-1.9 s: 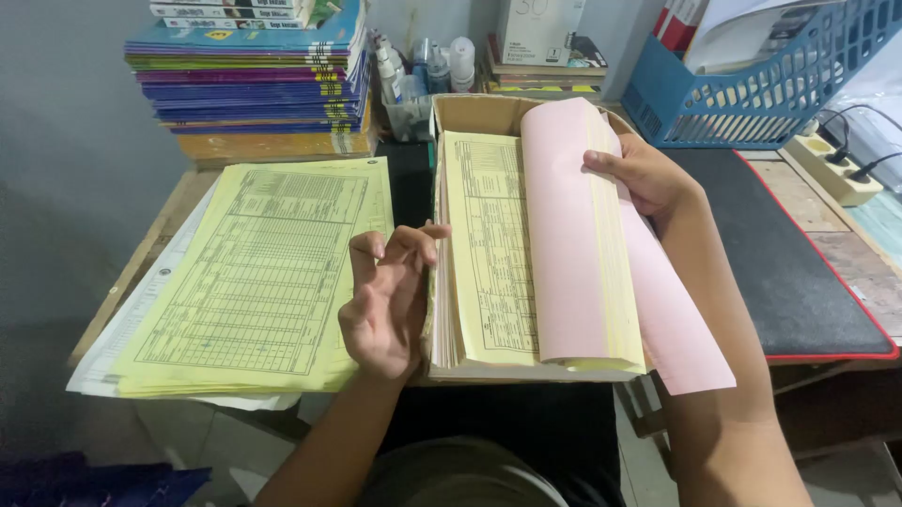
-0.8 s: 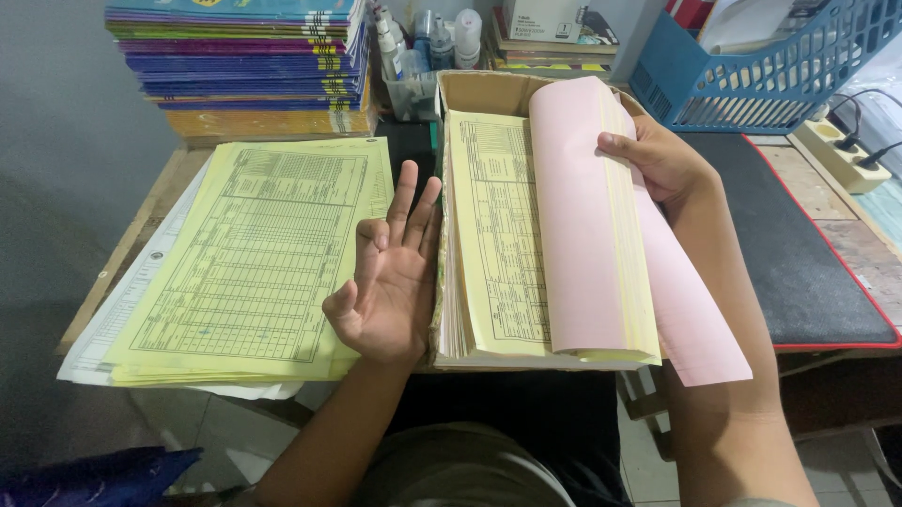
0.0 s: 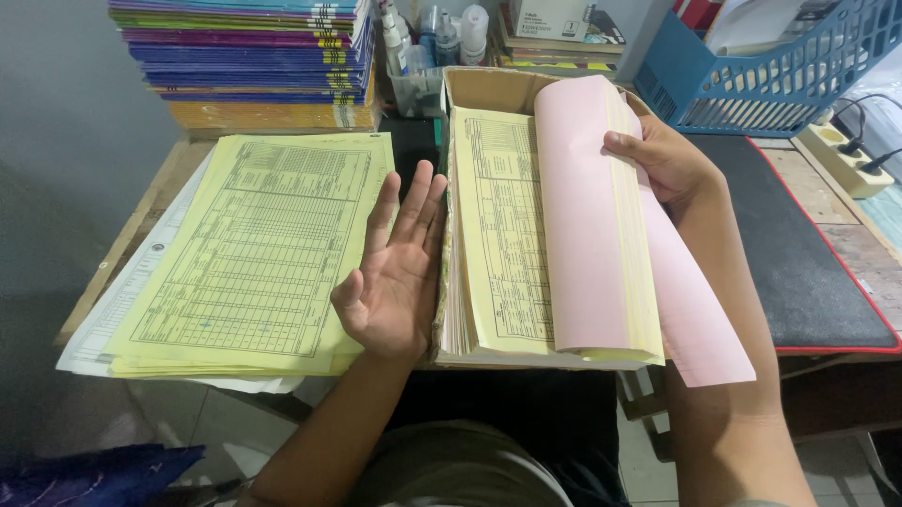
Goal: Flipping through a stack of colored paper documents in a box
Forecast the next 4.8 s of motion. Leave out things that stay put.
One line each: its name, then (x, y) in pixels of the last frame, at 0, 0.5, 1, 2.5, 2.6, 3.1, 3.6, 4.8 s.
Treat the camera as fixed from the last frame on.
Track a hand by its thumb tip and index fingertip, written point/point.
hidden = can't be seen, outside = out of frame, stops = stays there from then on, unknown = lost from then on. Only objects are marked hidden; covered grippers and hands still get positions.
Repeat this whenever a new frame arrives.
left hand: (357, 272)/(392, 176) (351, 269)/(402, 181) (297, 276)/(388, 229) (606, 336)/(534, 309) (667, 421)/(619, 304) (616, 352)/(550, 308) (648, 408)/(625, 308) (649, 453)/(651, 330)
right hand: (607, 138)/(586, 112) (607, 137)/(592, 96) (606, 136)/(594, 97) (603, 139)/(583, 145) (604, 139)/(580, 144) (604, 138)/(585, 147) (603, 139)/(579, 142) (605, 135)/(588, 143)

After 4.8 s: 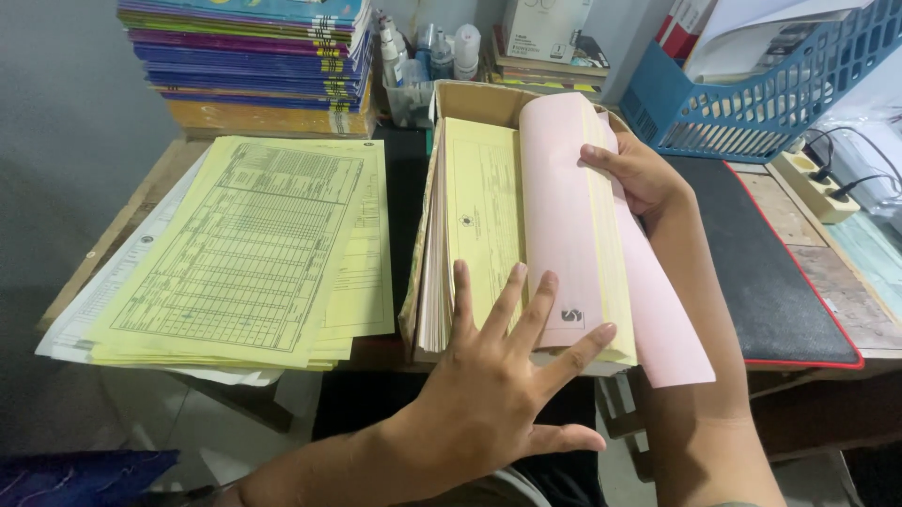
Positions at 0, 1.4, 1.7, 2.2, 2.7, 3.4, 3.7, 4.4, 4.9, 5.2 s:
left hand: (607, 446)/(613, 329) (604, 424)/(598, 318) (596, 407)/(567, 314) (612, 438)/(598, 326) (581, 360)/(510, 311) (590, 378)/(537, 311) (543, 334)/(510, 302) (587, 381)/(595, 331) (592, 373)/(558, 318) (559, 339)/(514, 321)

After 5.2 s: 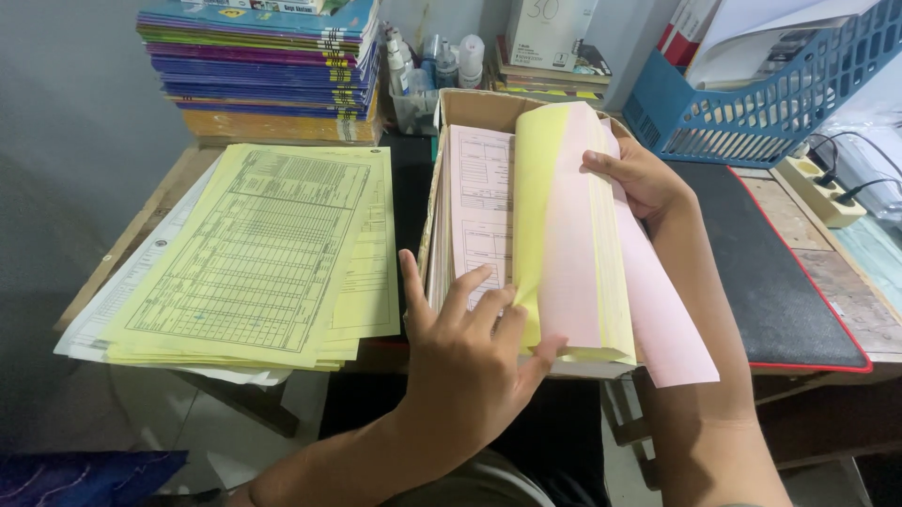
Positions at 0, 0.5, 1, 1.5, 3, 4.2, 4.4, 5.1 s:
left hand: (562, 336)/(518, 319) (598, 395)/(607, 315) (597, 375)/(564, 313) (513, 323)/(521, 285) (580, 350)/(503, 302) (603, 418)/(588, 317) (600, 402)/(565, 306) (595, 397)/(578, 317)

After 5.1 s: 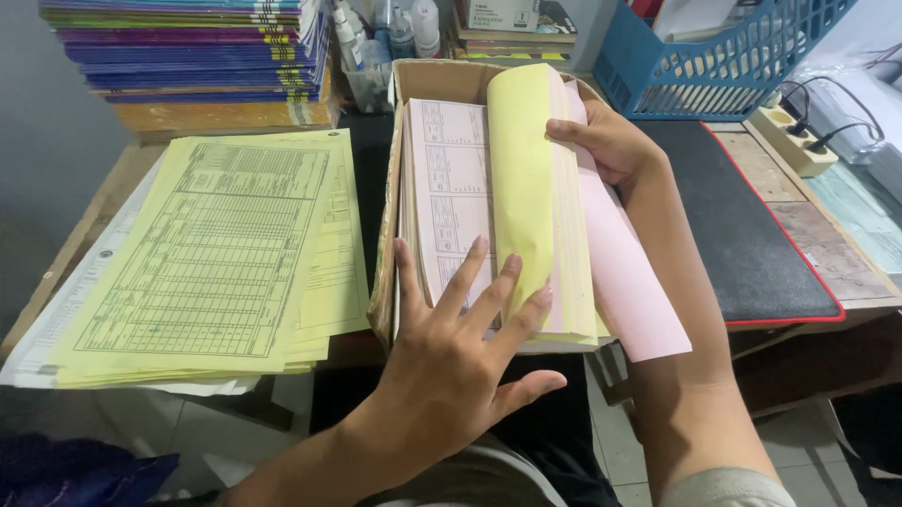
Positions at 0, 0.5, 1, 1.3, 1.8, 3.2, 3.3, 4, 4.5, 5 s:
left hand: (568, 380)/(547, 298) (578, 414)/(575, 299) (543, 331)/(471, 304) (579, 403)/(566, 299) (556, 344)/(480, 298) (572, 386)/(567, 303) (572, 384)/(556, 294) (576, 377)/(565, 275) (542, 332)/(472, 297) (573, 380)/(542, 297)

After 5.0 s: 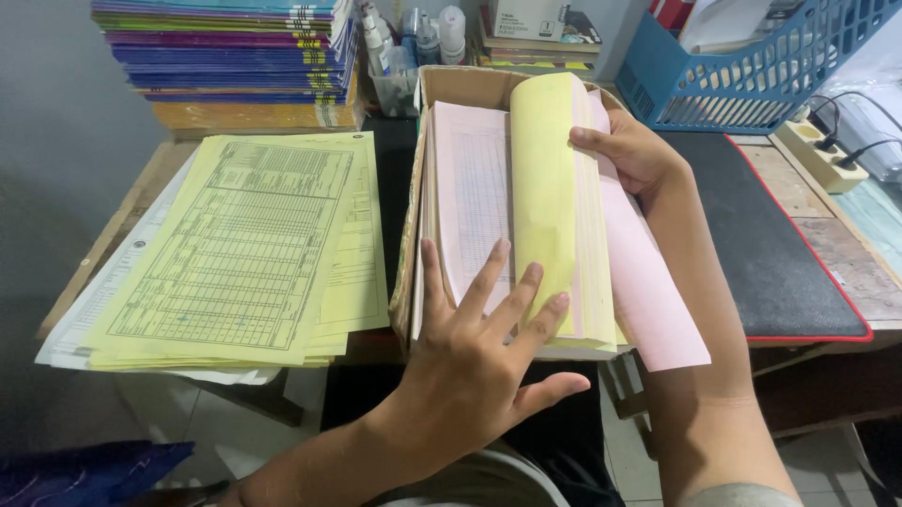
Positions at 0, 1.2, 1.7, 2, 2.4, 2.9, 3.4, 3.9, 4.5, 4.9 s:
left hand: (592, 384)/(563, 300) (588, 374)/(553, 286) (592, 407)/(600, 304) (582, 382)/(563, 301) (547, 335)/(505, 295) (543, 326)/(507, 293) (556, 314)/(475, 282) (568, 290)/(541, 293) (578, 274)/(567, 279) (593, 304)/(563, 265)

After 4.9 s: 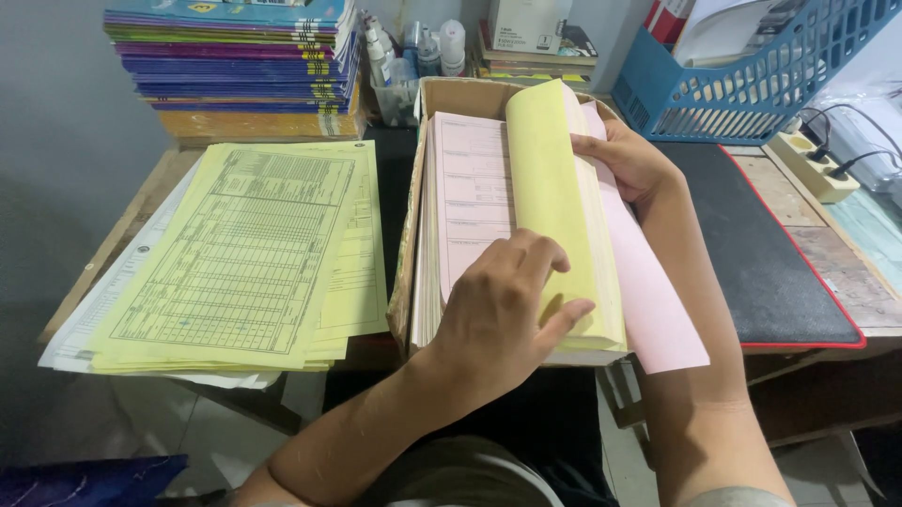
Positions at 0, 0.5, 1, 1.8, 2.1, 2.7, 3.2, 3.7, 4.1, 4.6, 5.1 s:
left hand: (590, 308)/(560, 270) (554, 279)/(541, 272) (507, 279)/(490, 258) (519, 288)/(502, 264) (571, 303)/(574, 286) (545, 292)/(549, 306) (612, 395)/(612, 306) (597, 375)/(565, 292) (609, 383)/(602, 294) (590, 361)/(542, 294) (589, 374)/(594, 312)

